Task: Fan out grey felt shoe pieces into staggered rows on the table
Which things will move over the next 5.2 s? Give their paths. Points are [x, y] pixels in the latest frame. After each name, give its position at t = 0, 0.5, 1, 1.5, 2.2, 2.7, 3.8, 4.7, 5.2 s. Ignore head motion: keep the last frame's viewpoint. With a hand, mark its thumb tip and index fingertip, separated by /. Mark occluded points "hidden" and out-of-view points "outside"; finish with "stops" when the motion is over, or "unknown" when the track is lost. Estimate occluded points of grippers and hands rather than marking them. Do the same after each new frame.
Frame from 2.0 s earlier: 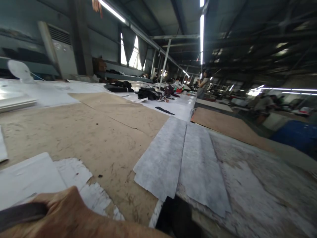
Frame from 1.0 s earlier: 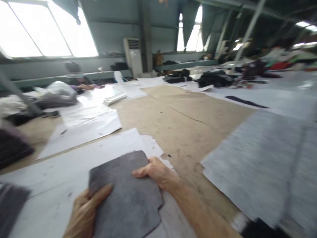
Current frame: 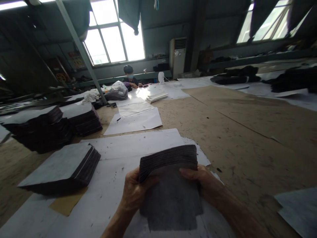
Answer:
stack of grey felt shoe pieces: [170, 187] [163, 188] [169, 185] [169, 183] [164, 193] [163, 182] [163, 195] [159, 195] [157, 191]
right hand: [177, 170]/[173, 167] [175, 179]/[172, 173] [176, 174]/[174, 169] [176, 173]/[173, 170] unknown

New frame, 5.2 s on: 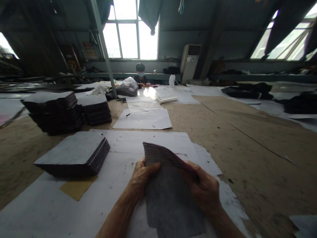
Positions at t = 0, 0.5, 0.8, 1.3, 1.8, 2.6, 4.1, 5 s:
stack of grey felt shoe pieces: [172, 192] [171, 183] [173, 183] [168, 189] [169, 191] [172, 174] [178, 186] [175, 175]
left hand: [160, 163]/[159, 158] [162, 165]/[163, 160] [162, 163]/[159, 156] [156, 168]/[148, 154] [158, 170]/[154, 154] [164, 167]/[161, 163] [163, 167]/[163, 165] [157, 171]/[158, 158]
right hand: [181, 170]/[181, 162] [185, 168]/[185, 162] [185, 169]/[185, 159] [182, 169]/[186, 156] [177, 170]/[178, 157] [185, 167]/[183, 161] [192, 175]/[192, 165] [184, 179]/[180, 173]

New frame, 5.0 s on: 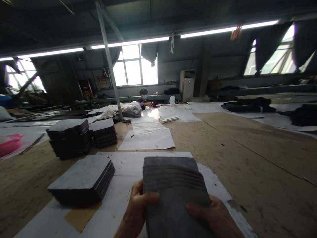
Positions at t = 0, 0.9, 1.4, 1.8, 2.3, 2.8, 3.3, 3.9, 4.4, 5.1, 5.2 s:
stack of grey felt shoe pieces: [176, 200] [178, 205] outside outside outside outside outside outside outside outside outside
left hand: [158, 195]/[159, 182] [161, 185]/[150, 165] [170, 203]/[168, 191] outside/[167, 231] outside/[165, 230] [170, 231]/[173, 208] [170, 230]/[172, 211] [171, 231]/[163, 220] [168, 213]/[160, 223] [166, 216]/[158, 223] [167, 217]/[159, 223]
right hand: [186, 204]/[183, 198] [191, 195]/[188, 177] [209, 224]/[200, 202] outside outside outside/[210, 221] outside/[208, 224] outside outside outside outside

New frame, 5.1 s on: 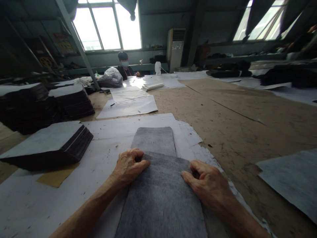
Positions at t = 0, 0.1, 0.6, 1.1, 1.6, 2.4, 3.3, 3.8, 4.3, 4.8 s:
stack of grey felt shoe pieces: [161, 196] [161, 196] [166, 204] [166, 206] [165, 204] [166, 210] [159, 211] [158, 206] [158, 209] [158, 214]
left hand: [146, 160]/[138, 165] [147, 160]/[139, 165] [178, 224]/[179, 177] [186, 226]/[186, 177] [185, 224]/[186, 177] [172, 199]/[172, 167] [142, 166]/[136, 174] [140, 167]/[135, 175] [139, 167]/[137, 161] [149, 183]/[147, 173]
right hand: [186, 172]/[196, 179] [186, 172]/[193, 178] [195, 171]/[186, 166] [194, 170]/[187, 171] [193, 169]/[187, 172] [188, 180]/[185, 170] [188, 176]/[194, 188] [188, 176]/[195, 188] [192, 175]/[194, 172] [187, 197]/[191, 193]

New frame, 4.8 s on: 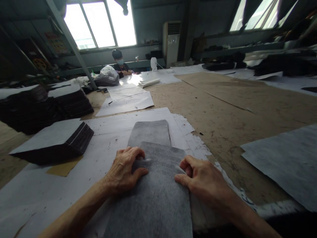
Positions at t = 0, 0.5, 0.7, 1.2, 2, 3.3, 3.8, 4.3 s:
left hand: [147, 167]/[144, 159] [135, 163]/[128, 170] [135, 164]/[128, 171] [134, 164]/[130, 169] [139, 173]/[141, 164] [133, 170]/[130, 167] [135, 172]/[134, 167] [133, 168]/[129, 174]
right hand: [179, 176]/[182, 172] [181, 172]/[192, 182] [181, 174]/[191, 181] [181, 174]/[190, 181] [182, 184]/[180, 175] [181, 180]/[186, 185] [177, 187]/[181, 181] [178, 182]/[186, 194]

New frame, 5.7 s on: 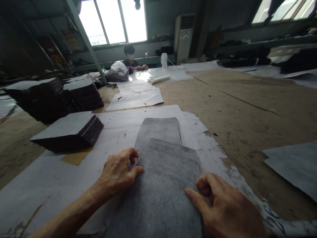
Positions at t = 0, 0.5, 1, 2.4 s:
stack of grey felt shoe pieces: [163, 187] [166, 192] [165, 194] [166, 186]
left hand: [140, 166]/[138, 160] [151, 189]/[162, 176] [169, 230]/[172, 195] [165, 228]/[170, 194]
right hand: [191, 186]/[201, 190] [193, 187]/[198, 182] [180, 175]/[180, 180] [186, 163]/[182, 160]

